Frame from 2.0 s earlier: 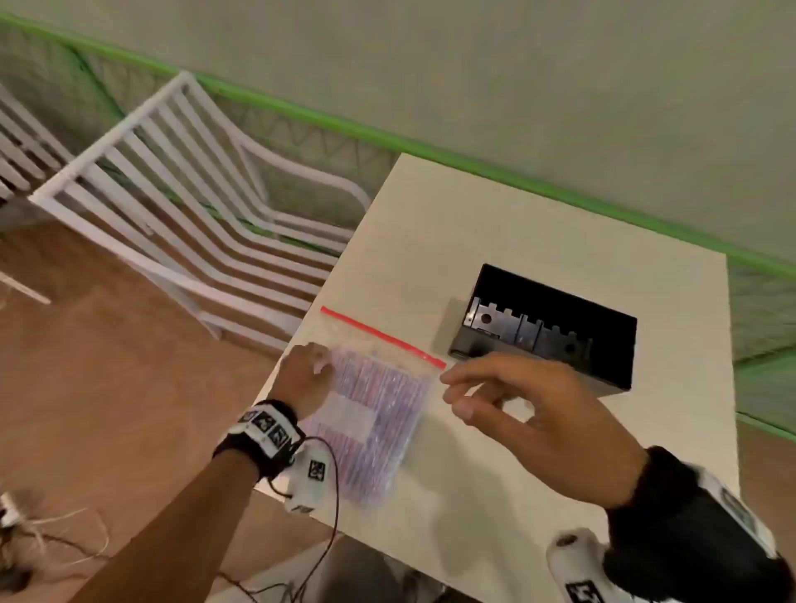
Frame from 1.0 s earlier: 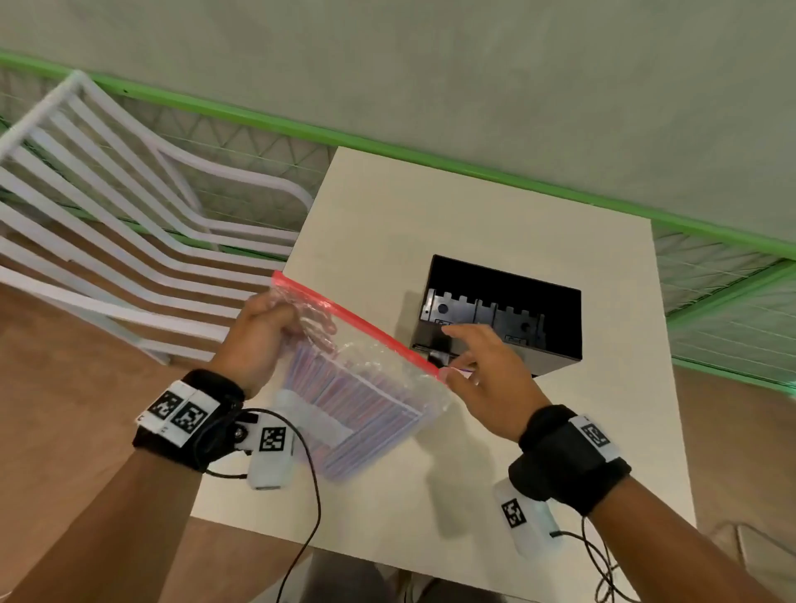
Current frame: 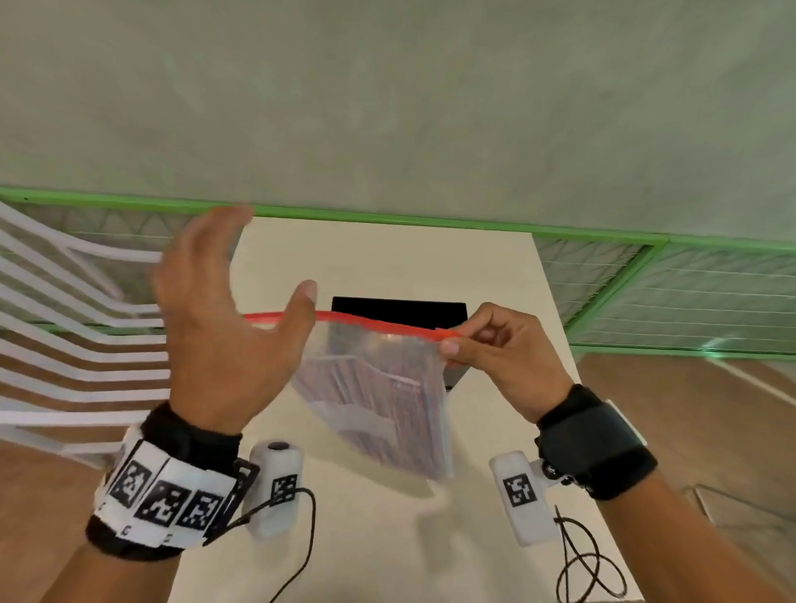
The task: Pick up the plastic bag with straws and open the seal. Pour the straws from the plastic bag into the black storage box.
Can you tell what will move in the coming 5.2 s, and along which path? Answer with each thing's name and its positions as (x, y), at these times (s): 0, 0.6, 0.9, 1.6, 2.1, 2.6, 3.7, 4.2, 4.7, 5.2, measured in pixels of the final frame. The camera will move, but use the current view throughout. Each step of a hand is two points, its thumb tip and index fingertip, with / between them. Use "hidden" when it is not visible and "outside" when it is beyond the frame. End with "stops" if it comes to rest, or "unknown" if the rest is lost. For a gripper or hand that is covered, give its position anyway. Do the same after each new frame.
clear zip bag with red seal: (371, 383) (427, 406) (412, 384) (451, 312) (421, 328) (421, 322) (431, 339) (430, 340) (407, 350) (385, 367)
bundle of striped straws: (376, 408) (430, 416) (408, 398) (438, 347) (435, 362) (418, 349) (421, 319) (428, 334) (383, 329) (382, 329)
left hand: (307, 280)/(243, 217) (439, 349)/(443, 347) (398, 343)/(401, 348) (414, 383)/(390, 303) (467, 373)/(463, 364) (453, 358)/(449, 350) (415, 359)/(441, 332) (452, 368)/(459, 344) (399, 350)/(410, 322) (411, 342)/(413, 322)
right hand: (445, 345)/(457, 343) (453, 352)/(453, 352) (483, 336)/(484, 338) (600, 223)/(605, 232) (507, 259)/(494, 263) (386, 409)/(383, 375) (396, 358)/(411, 315) (395, 363)/(387, 341) (380, 389)/(398, 359) (421, 342)/(427, 313)

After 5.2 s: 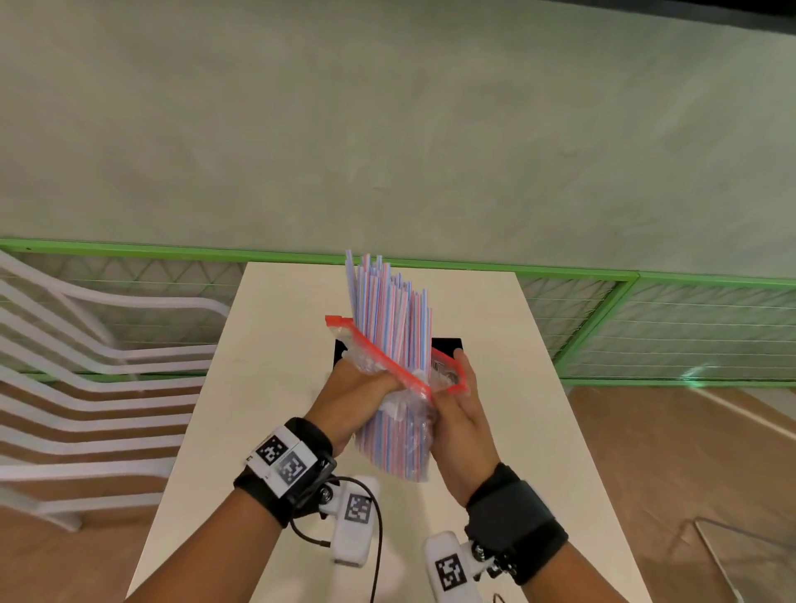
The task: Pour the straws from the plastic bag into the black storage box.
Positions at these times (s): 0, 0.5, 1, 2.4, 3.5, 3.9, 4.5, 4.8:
clear zip bag with red seal: (396, 398) (389, 386) (394, 354) (400, 353) (376, 346) (364, 348) stops
bundle of striped straws: (392, 363) (415, 357) (417, 361) (417, 356) (393, 351) (383, 355) (373, 360) (368, 365)
left hand: (420, 374)/(420, 355) (404, 396)/(396, 390) (387, 367)/(368, 361) (421, 348)/(400, 353) (376, 327)/(371, 343) (351, 337)/(360, 338) (357, 354)/(368, 330) (358, 343)/(362, 327)
right hand: (428, 373)/(431, 347) (388, 416)/(373, 407) (355, 377)/(338, 366) (396, 374)/(364, 382) (375, 362)/(406, 348) (366, 345)/(389, 353) (379, 339)/(403, 339) (379, 334)/(386, 327)

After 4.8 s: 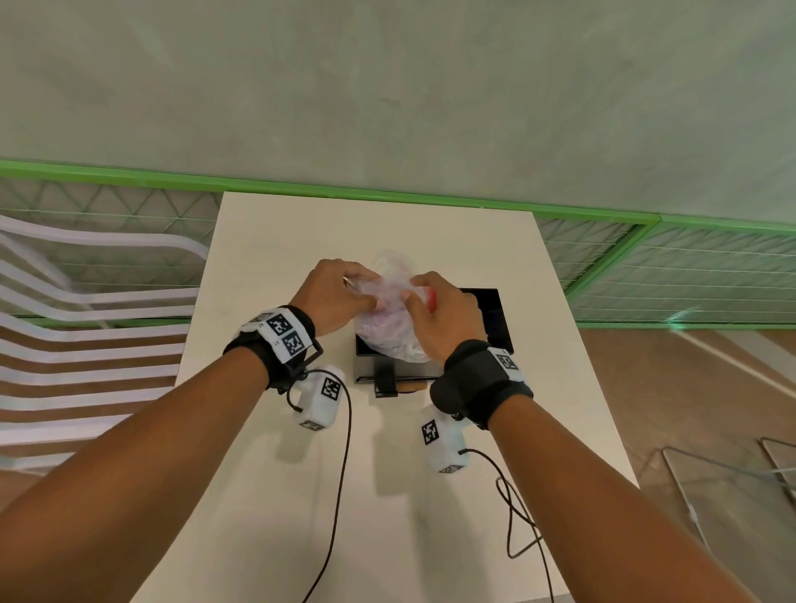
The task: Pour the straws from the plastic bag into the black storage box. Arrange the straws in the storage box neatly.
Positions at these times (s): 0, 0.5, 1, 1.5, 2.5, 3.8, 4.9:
clear zip bag with red seal: (391, 308) (389, 298) (381, 307) (383, 304) (333, 275) (285, 351) (285, 351)
bundle of striped straws: (396, 328) (469, 322) (469, 322) (469, 322) (469, 322) (411, 321) (410, 320)
left hand: (378, 300)/(381, 280) (376, 292)/(365, 280) (359, 318)/(369, 275) (369, 313)/(358, 264) (303, 295)/(314, 278) (356, 317)/(335, 274) (363, 299)/(366, 275)
right hand: (406, 290)/(412, 280) (373, 310)/(411, 284) (385, 306)/(405, 275) (381, 303)/(403, 263) (427, 283)/(414, 279) (424, 349)/(425, 302) (411, 350)/(411, 306)

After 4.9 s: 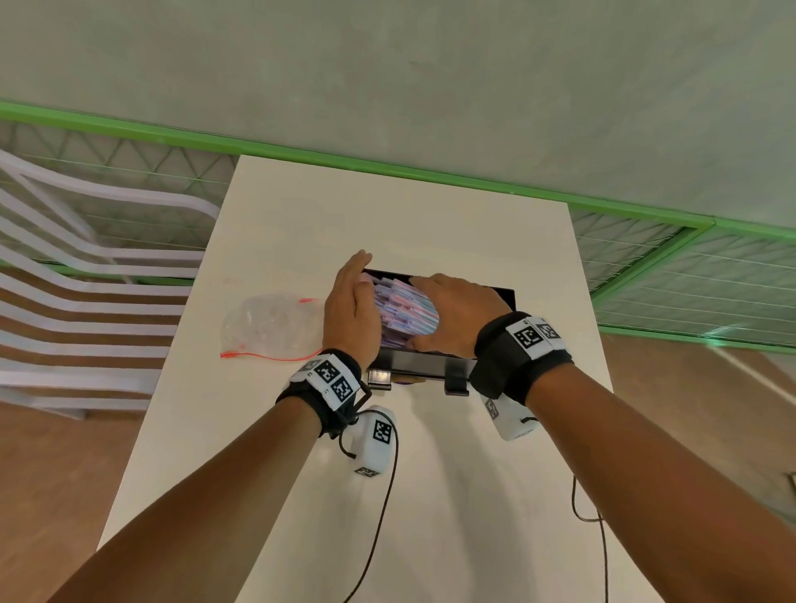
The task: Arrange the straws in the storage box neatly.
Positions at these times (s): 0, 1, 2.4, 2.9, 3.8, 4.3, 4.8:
bundle of striped straws: (405, 311) (407, 315) (400, 317) (408, 311) (410, 318) (409, 321) (418, 329)
left hand: (358, 282)/(368, 256) (362, 274)/(374, 259) (370, 281)/(380, 268) stops
right hand: (407, 343)/(414, 294) (403, 323)/(413, 267) (399, 347)/(404, 311) (391, 340)/(400, 292) (406, 342)/(403, 290) (410, 347)/(402, 319) (425, 353)/(422, 312)

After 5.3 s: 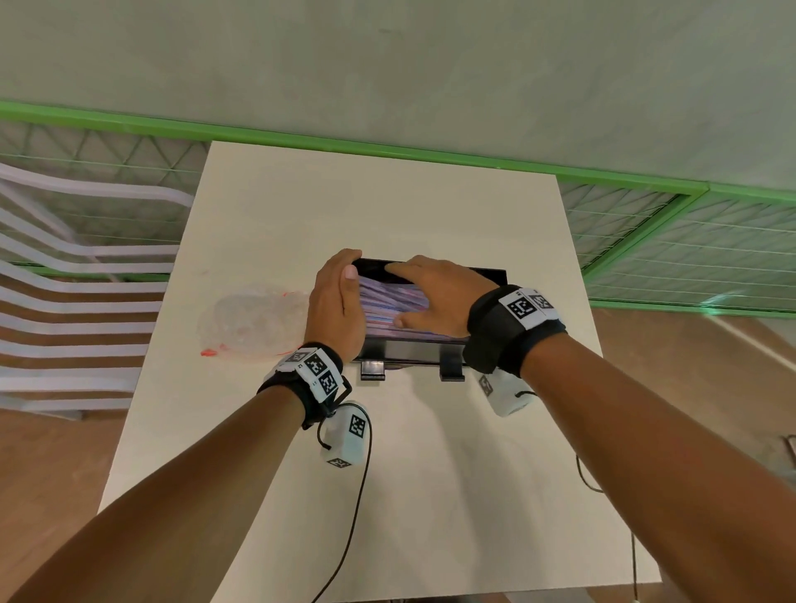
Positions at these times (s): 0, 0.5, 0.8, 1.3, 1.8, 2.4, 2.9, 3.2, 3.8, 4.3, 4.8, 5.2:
right hand: (398, 321)/(389, 266) (420, 324)/(401, 289) (440, 307)/(414, 288) (410, 336)/(397, 304) (431, 326)/(407, 284) (417, 333)/(401, 287) (413, 328)/(401, 276) (408, 336)/(390, 296) (436, 333)/(423, 296) (448, 307)/(429, 279) (438, 305)/(419, 287) (445, 298)/(422, 293)

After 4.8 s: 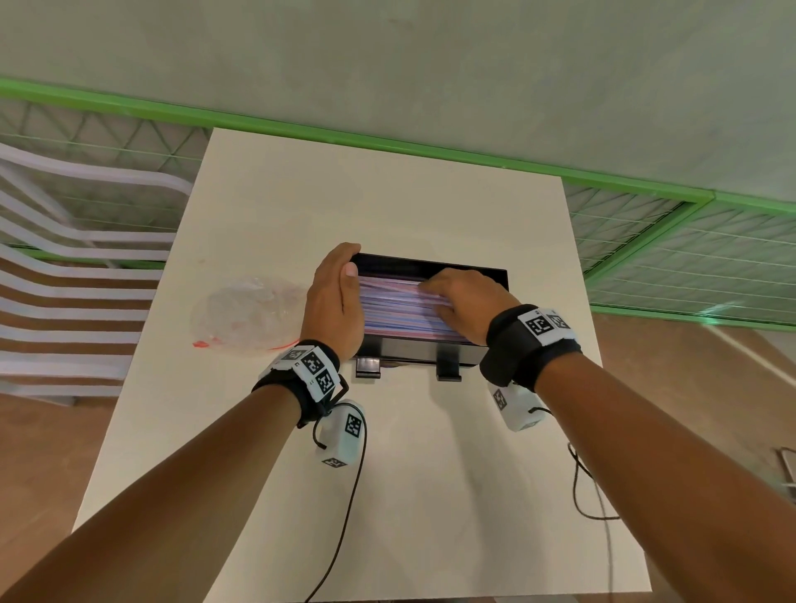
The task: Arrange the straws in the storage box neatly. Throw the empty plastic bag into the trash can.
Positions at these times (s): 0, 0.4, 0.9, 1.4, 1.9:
clear zip bag with red seal: (247, 316) (247, 316) (247, 316) (253, 323) (370, 307)
bundle of striped straws: (408, 308) (408, 309) (375, 319) stops
left hand: (346, 266)/(355, 250) (346, 267)/(355, 249) (307, 266)/(312, 238) (212, 320)/(203, 314) (365, 288)/(349, 282)
right hand: (438, 304)/(419, 284) (445, 297)/(422, 291) (411, 289)/(399, 279) (279, 405)/(263, 393) (358, 297)/(358, 263)

